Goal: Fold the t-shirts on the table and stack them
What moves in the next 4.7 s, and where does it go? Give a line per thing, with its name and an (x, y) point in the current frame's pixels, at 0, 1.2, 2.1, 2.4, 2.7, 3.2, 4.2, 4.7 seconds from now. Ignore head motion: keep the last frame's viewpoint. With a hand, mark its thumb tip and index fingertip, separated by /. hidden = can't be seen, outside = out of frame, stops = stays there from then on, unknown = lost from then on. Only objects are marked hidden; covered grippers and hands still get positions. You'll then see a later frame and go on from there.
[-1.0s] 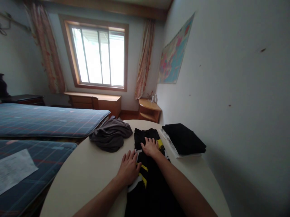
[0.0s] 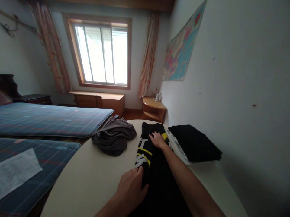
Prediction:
black t-shirt with white and yellow print: (155, 162) (159, 179) (158, 170) (159, 171) (160, 172) (161, 174) stops
left hand: (145, 185)/(143, 177) outside outside outside outside outside outside/(178, 214) (144, 176)/(147, 163)
right hand: (149, 135)/(153, 133) (155, 171)/(150, 167) (154, 142)/(153, 139) (154, 147)/(153, 142) (161, 159)/(159, 153) (166, 165)/(160, 166) (162, 172)/(158, 163) (155, 168)/(158, 169)

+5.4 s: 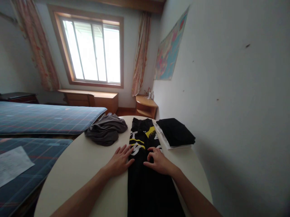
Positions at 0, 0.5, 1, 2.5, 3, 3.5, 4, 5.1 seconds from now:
black t-shirt with white and yellow print: (145, 158) (146, 161) (148, 164) (145, 153) (143, 153) (142, 182) (141, 184) (143, 161)
left hand: (133, 160)/(134, 148) (135, 167)/(139, 153) (138, 188)/(146, 178) (134, 137)/(136, 134) (131, 181)/(135, 172) outside (124, 184)/(126, 173) (132, 127)/(135, 126)
right hand: (144, 165)/(148, 163) (149, 194)/(145, 177) outside (155, 138)/(151, 136) (154, 182)/(148, 171) outside (151, 183)/(150, 172) (155, 129)/(152, 129)

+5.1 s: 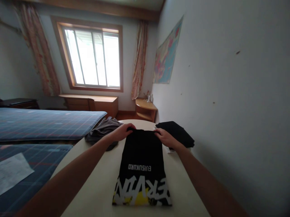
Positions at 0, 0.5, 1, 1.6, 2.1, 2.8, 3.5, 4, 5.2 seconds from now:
black t-shirt with white and yellow print: (143, 166) (141, 169) (142, 167) (142, 168) (142, 167) (141, 166) (137, 187) (137, 186) (140, 164)
left hand: (132, 131)/(135, 130) (128, 142)/(131, 135) (130, 152)/(127, 140) (132, 158)/(135, 149) (133, 159)/(135, 148) (132, 156)/(132, 151) (130, 156)/(130, 149) (123, 157)/(124, 146) (130, 140)/(128, 138)
right hand: (154, 133)/(152, 132) (150, 139)/(148, 139) (155, 146)/(155, 136) (148, 156)/(146, 149) (142, 164)/(142, 153) (136, 201)/(135, 199) (143, 160)/(142, 151) (151, 155)/(151, 151) (157, 140)/(155, 137)

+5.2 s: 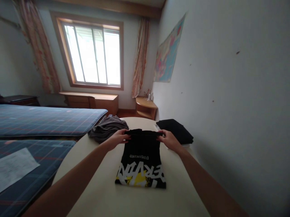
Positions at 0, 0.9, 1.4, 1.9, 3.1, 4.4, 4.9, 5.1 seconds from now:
black t-shirt with white and yellow print: (142, 158) (142, 174) (141, 175) (141, 173) (141, 173) (145, 179) (161, 150) (166, 138)
left hand: (133, 136)/(130, 134) (116, 182)/(122, 175) (116, 164)/(125, 151) (123, 155)/(129, 150) (133, 153)/(137, 146) (131, 153)/(134, 149) (132, 158)/(133, 149) (132, 158)/(133, 149)
right hand: (157, 136)/(156, 134) (167, 189)/(159, 185) (165, 186)/(156, 173) (166, 171)/(159, 153) (157, 154)/(150, 150) (143, 162)/(145, 160) (160, 138)/(160, 136) (164, 127)/(164, 126)

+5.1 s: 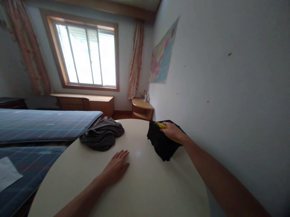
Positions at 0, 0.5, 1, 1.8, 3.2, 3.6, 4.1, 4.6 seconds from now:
black t-shirt with white and yellow print: (163, 141) (171, 131) stops
gray t-shirt: (102, 134) (102, 134) (102, 134) (102, 134) (123, 154) (124, 158) (123, 161) (128, 175)
left hand: (127, 163)/(129, 153) (127, 164)/(130, 153) (127, 164)/(130, 153) (105, 150)/(107, 147) (120, 157)/(121, 155) (118, 158)/(117, 155) (118, 175)/(126, 153) (114, 150)/(117, 146)
right hand: (161, 129)/(160, 128) (171, 123)/(175, 120) (164, 127)/(169, 124) (144, 154)/(145, 148) (141, 153)/(139, 146) (135, 161)/(135, 156) (137, 160)/(135, 154) (155, 141)/(152, 141)

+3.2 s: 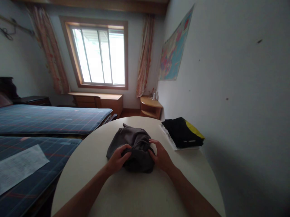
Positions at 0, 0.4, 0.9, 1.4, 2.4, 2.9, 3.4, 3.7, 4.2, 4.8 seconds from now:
gray t-shirt: (133, 149) (134, 153) (133, 156) (137, 170) (133, 171) (133, 172) (128, 164) (128, 164) (131, 149) (134, 146)
left hand: (130, 152)/(131, 150) (128, 152)/(127, 150) (128, 169)/(136, 148) (125, 145)/(127, 142) (120, 141)/(121, 135) (125, 155)/(125, 144) (112, 140)/(107, 135) (117, 161)/(120, 146) (103, 133)/(103, 127) (118, 157)/(122, 151)
right hand: (151, 150)/(149, 144) (145, 158)/(144, 152) (146, 156)/(144, 151) (165, 139)/(161, 139) (162, 140)/(160, 134) (151, 148)/(154, 140) (158, 144)/(162, 134) (149, 163)/(148, 150) (161, 141)/(161, 138) (149, 165)/(148, 161)

